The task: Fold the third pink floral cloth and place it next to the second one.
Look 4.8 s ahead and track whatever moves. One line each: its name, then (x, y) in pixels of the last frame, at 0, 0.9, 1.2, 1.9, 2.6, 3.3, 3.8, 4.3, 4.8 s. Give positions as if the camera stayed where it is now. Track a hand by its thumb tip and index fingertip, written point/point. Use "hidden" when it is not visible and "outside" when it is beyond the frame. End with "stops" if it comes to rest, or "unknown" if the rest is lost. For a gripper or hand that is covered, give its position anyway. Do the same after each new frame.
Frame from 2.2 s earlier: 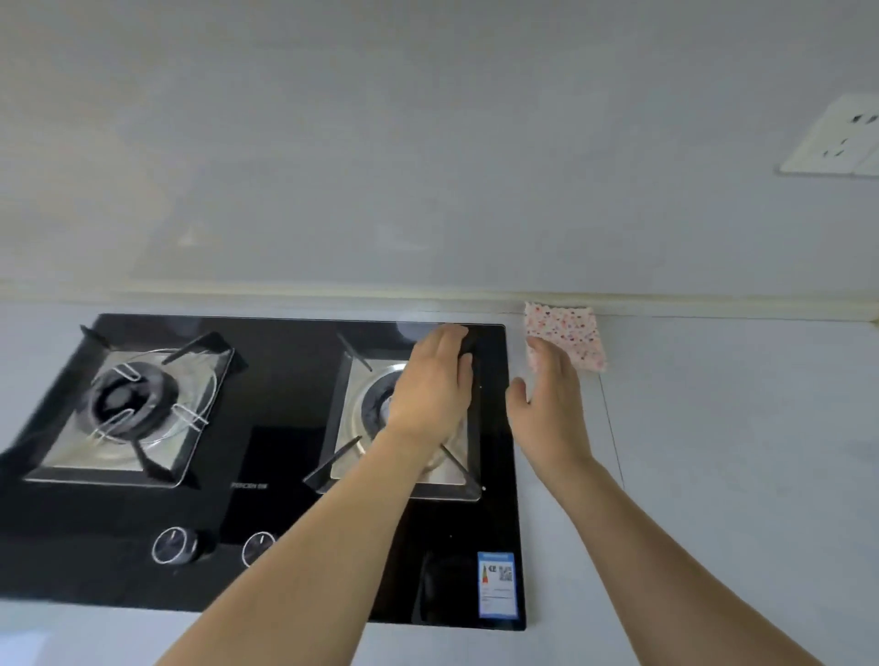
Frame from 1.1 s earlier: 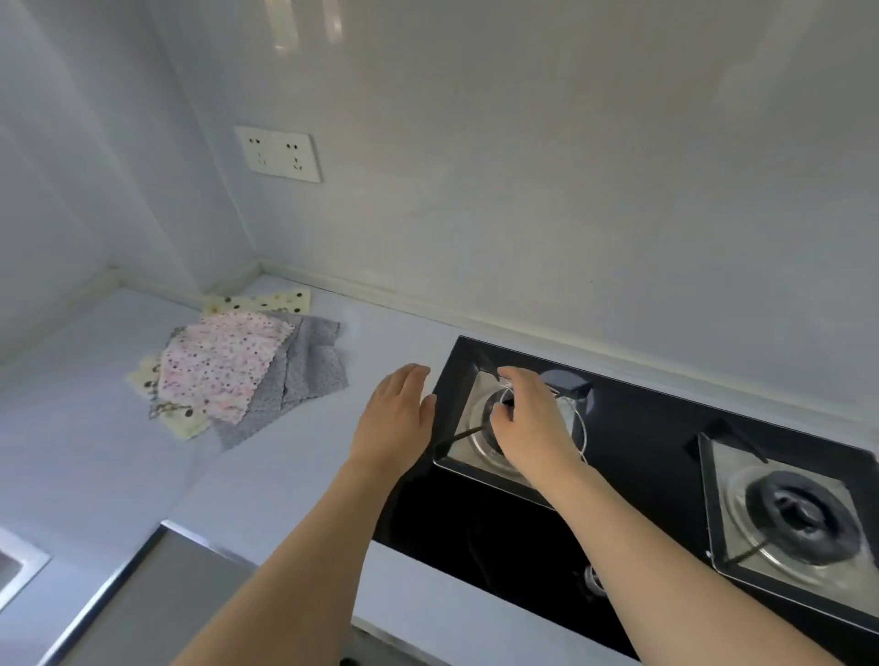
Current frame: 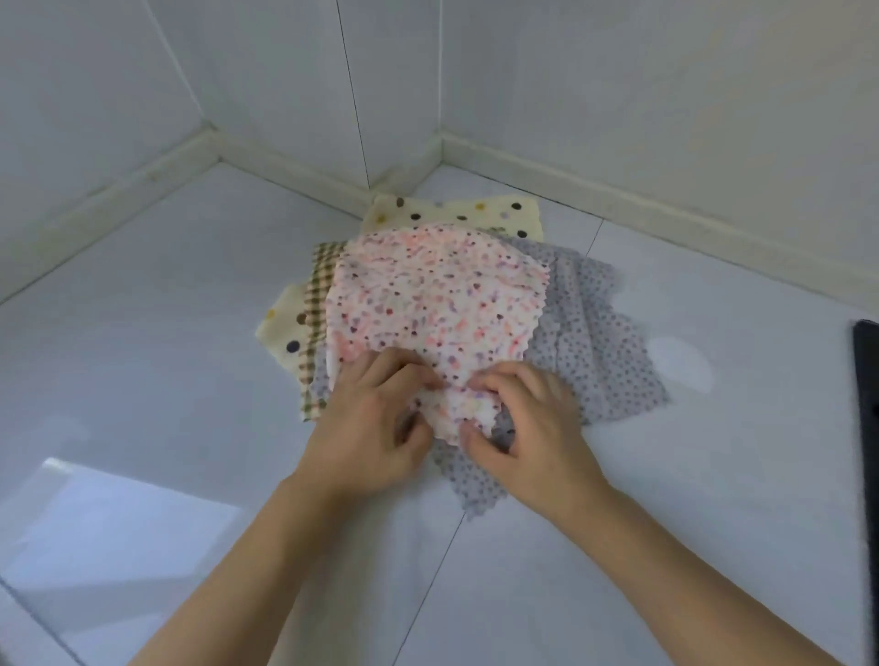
pink floral cloth: (437, 313) (438, 331) (445, 319) (648, 578) (619, 545) (584, 595) (591, 613) (609, 662) outside
left hand: (417, 417)/(433, 387) (434, 418)/(433, 418) (413, 389)/(421, 380) outside (532, 514)/(575, 529) outside outside outside outside
right hand: (467, 426)/(472, 389) (476, 421)/(475, 430) (511, 394)/(495, 387) unknown

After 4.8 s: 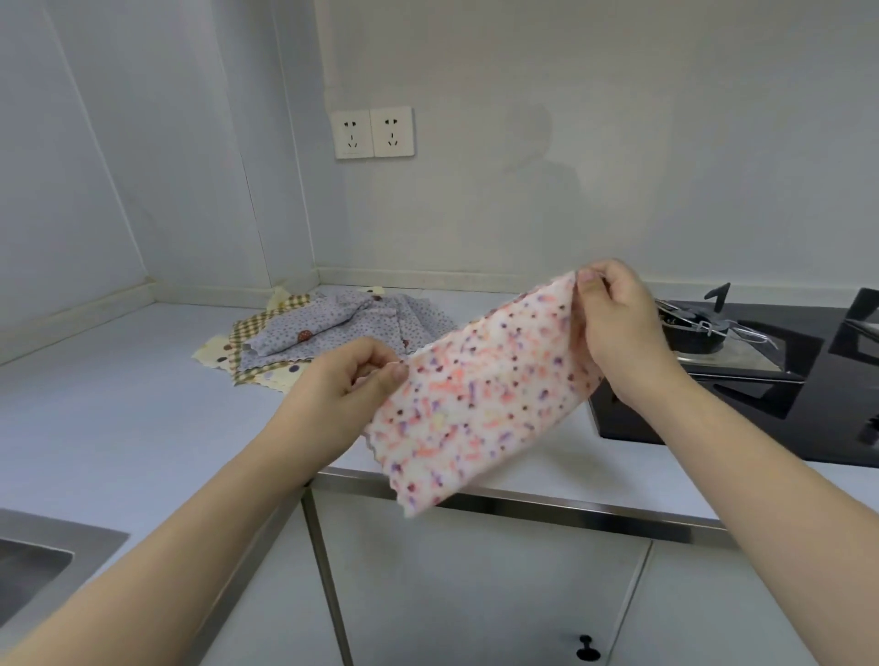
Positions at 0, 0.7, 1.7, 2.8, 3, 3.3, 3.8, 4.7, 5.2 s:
pink floral cloth: (481, 391) (423, 417) (413, 416) (451, 397) (449, 398) (441, 406) (434, 407) (414, 411) (429, 405)
left hand: (403, 361)/(403, 375) (324, 402)/(336, 404) (323, 401)/(334, 403) (439, 386)/(423, 374) (432, 381)/(418, 378) (397, 378)/(401, 382) (392, 381)/(400, 375) (360, 417)/(365, 392) (353, 465)/(376, 420)
right hand: (586, 266)/(568, 279) (492, 345)/(498, 355) (427, 389)/(435, 364) (504, 358)/(502, 354) (507, 361)/(500, 346) (508, 363)/(499, 343) (508, 368)/(497, 358) (439, 396)/(430, 367) (402, 510)/(416, 466)

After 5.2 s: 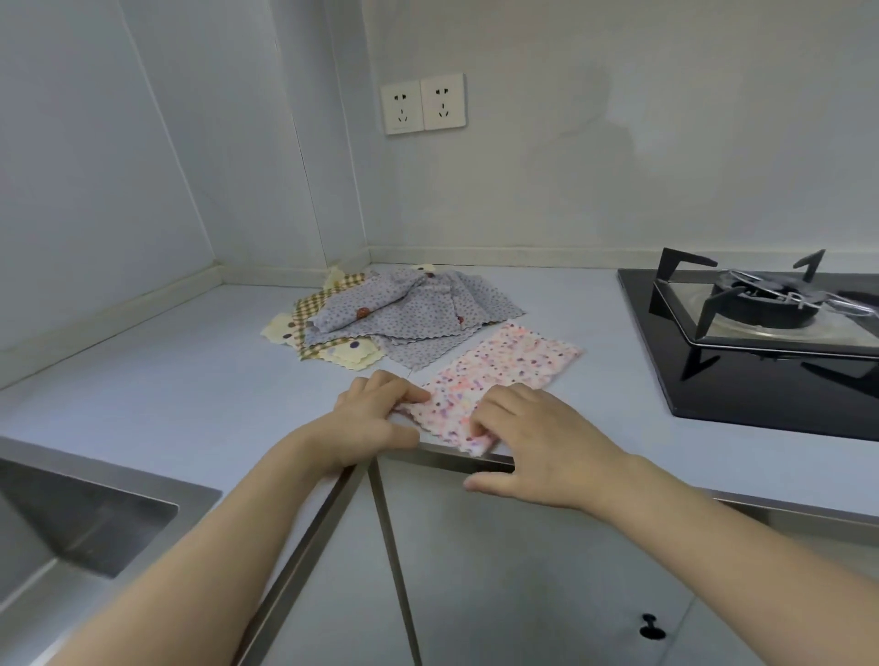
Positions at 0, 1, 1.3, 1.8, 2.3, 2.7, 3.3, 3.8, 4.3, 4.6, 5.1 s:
pink floral cloth: (490, 380) (515, 381) (518, 391) (508, 361) (535, 327) (535, 322) (541, 332) (539, 302) (765, 181) outside outside
left hand: (418, 437)/(436, 394) (494, 342)/(486, 353) (507, 351)/(497, 347) (496, 319)/(498, 328) (509, 287)/(507, 307) (502, 284)/(505, 301) (509, 304)/(510, 321) (506, 263)/(510, 282) (722, 98)/(728, 127) outside outside
right hand: (467, 481)/(479, 439) (551, 342)/(561, 354) (556, 351)/(559, 349) (538, 323)/(567, 345) (575, 285)/(572, 307) (577, 279)/(561, 312) (576, 295)/(570, 317) (575, 271)/(566, 288) (859, 101)/(829, 126) outside outside

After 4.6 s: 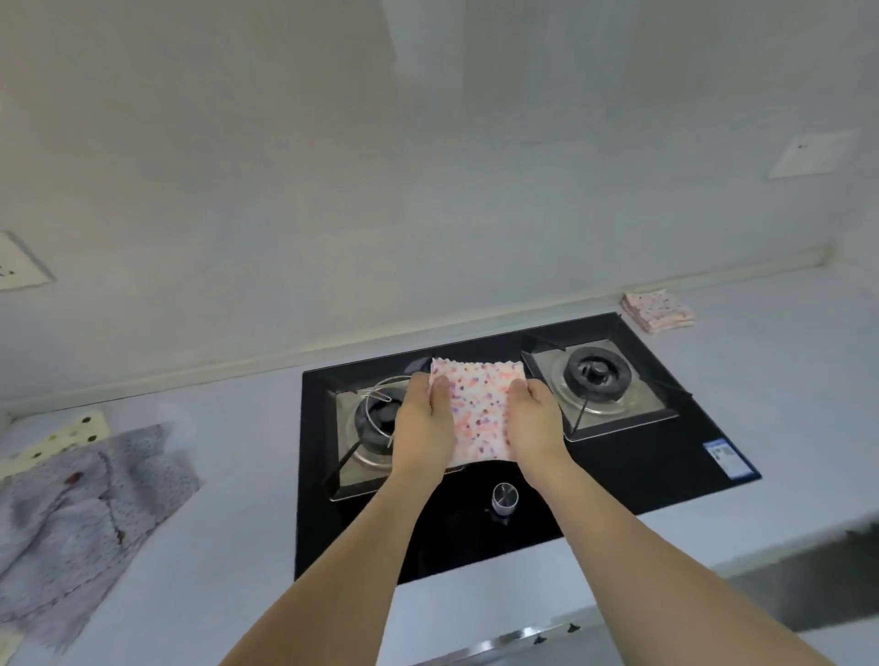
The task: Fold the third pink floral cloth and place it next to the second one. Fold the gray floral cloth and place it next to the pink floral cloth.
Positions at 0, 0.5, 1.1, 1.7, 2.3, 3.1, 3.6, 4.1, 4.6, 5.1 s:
pink floral cloth: (479, 409) (624, 368) (677, 300) (668, 298) (665, 299) (665, 299) hidden hidden hidden hidden
gray floral cloth: (69, 529) (69, 529) (69, 529) (69, 529) (69, 529) (69, 529) (69, 529) (69, 529) (69, 529) (44, 532)
left hand: (439, 376)/(446, 388) (600, 339)/(603, 349) (656, 286)/(663, 285) (652, 286)/(640, 283) (654, 304)/(642, 294) (424, 392)/(411, 376) (193, 513)/(185, 486) outside (60, 594)/(63, 578) (60, 594)/(65, 585)
right hand: (520, 379)/(513, 401) (676, 333)/(670, 352) (723, 288)/(708, 277) (712, 296)/(710, 295) (706, 314)/(697, 294) (492, 379)/(480, 348) (266, 471)/(251, 439) (88, 546)/(78, 533) (115, 557)/(106, 542) (114, 562)/(100, 545)

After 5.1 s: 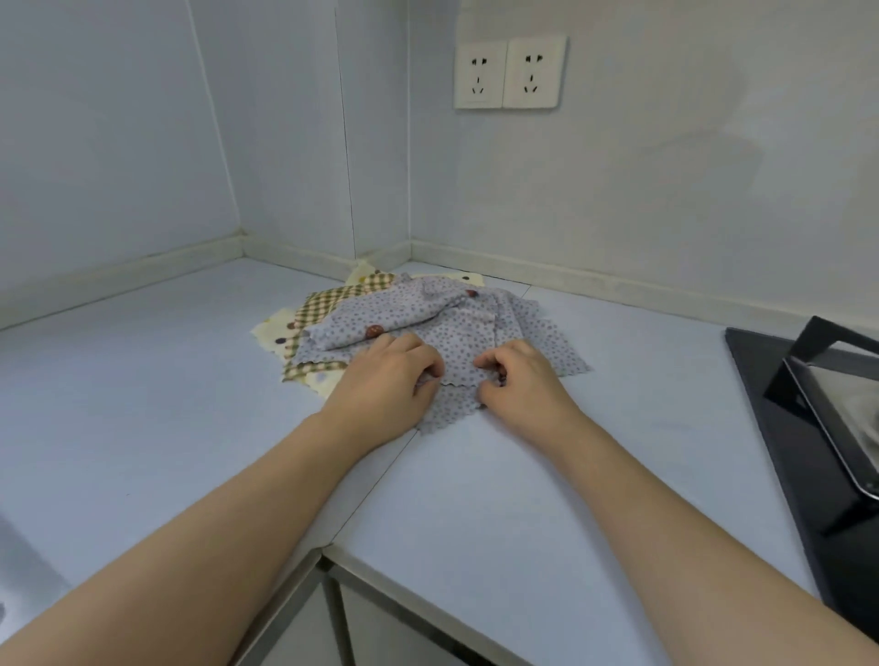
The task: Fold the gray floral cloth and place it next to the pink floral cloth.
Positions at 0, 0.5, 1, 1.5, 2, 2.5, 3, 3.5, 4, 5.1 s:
gray floral cloth: (426, 325) (437, 316) (441, 321) (514, 341) (564, 524) (565, 481) (561, 479) (557, 485) (534, 486) (614, 494)
left hand: (437, 375)/(442, 371) (431, 337)/(432, 347) (417, 331)/(419, 334) (368, 226)/(378, 247) (446, 276)/(466, 279) (438, 482)/(465, 487) (484, 526)/(488, 517) (435, 466)/(444, 487) (432, 501)/(434, 457) (461, 441)/(487, 437)
right hand: (482, 385)/(475, 361) (485, 350)/(486, 366) (519, 323)/(507, 322) (775, 215)/(721, 213) (865, 329)/(809, 329) (739, 488)/(705, 494) (724, 542)/(680, 498) (690, 567)/(662, 491) (637, 558)/(636, 545) (860, 441)/(811, 456)

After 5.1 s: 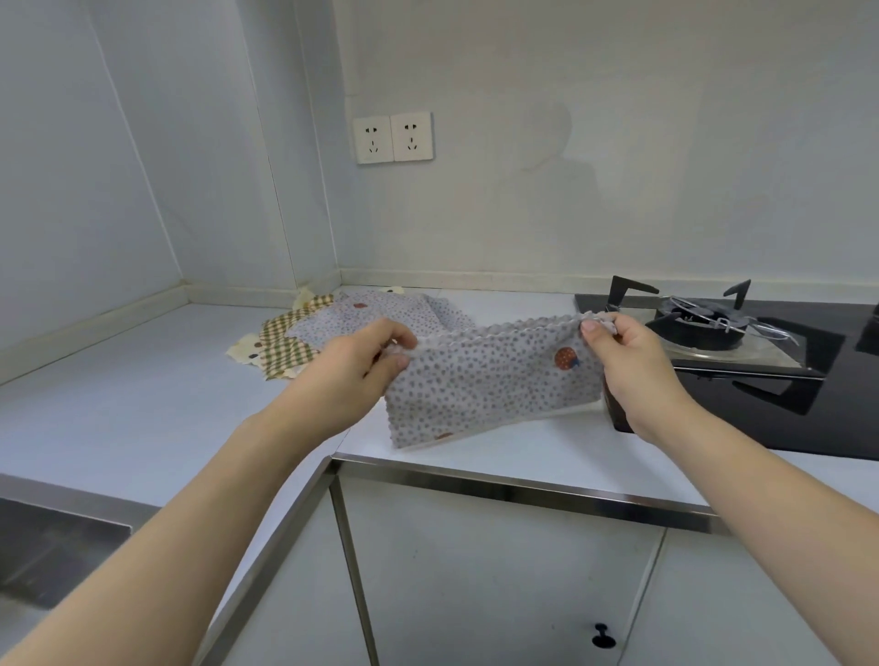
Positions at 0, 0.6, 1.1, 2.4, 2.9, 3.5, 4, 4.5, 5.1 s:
gray floral cloth: (494, 379) (499, 385) (507, 390) (473, 412) (488, 419) (504, 412) (507, 418) (506, 403) (508, 408)
left hand: (404, 352)/(417, 347) (396, 351)/(406, 356) (397, 357)/(402, 357) (393, 404)/(426, 392) (402, 464)/(412, 449) (478, 363)/(473, 375) (485, 365)/(470, 366) (547, 429)/(503, 422) (547, 441)/(492, 412)
right hand: (585, 317)/(574, 332) (591, 315)/(590, 339) (592, 319)/(592, 334) (492, 381)/(488, 354) (472, 474)/(483, 475) (553, 388)/(561, 406) (559, 388)/(566, 408) (568, 392)/(566, 395) (566, 394)/(557, 391)

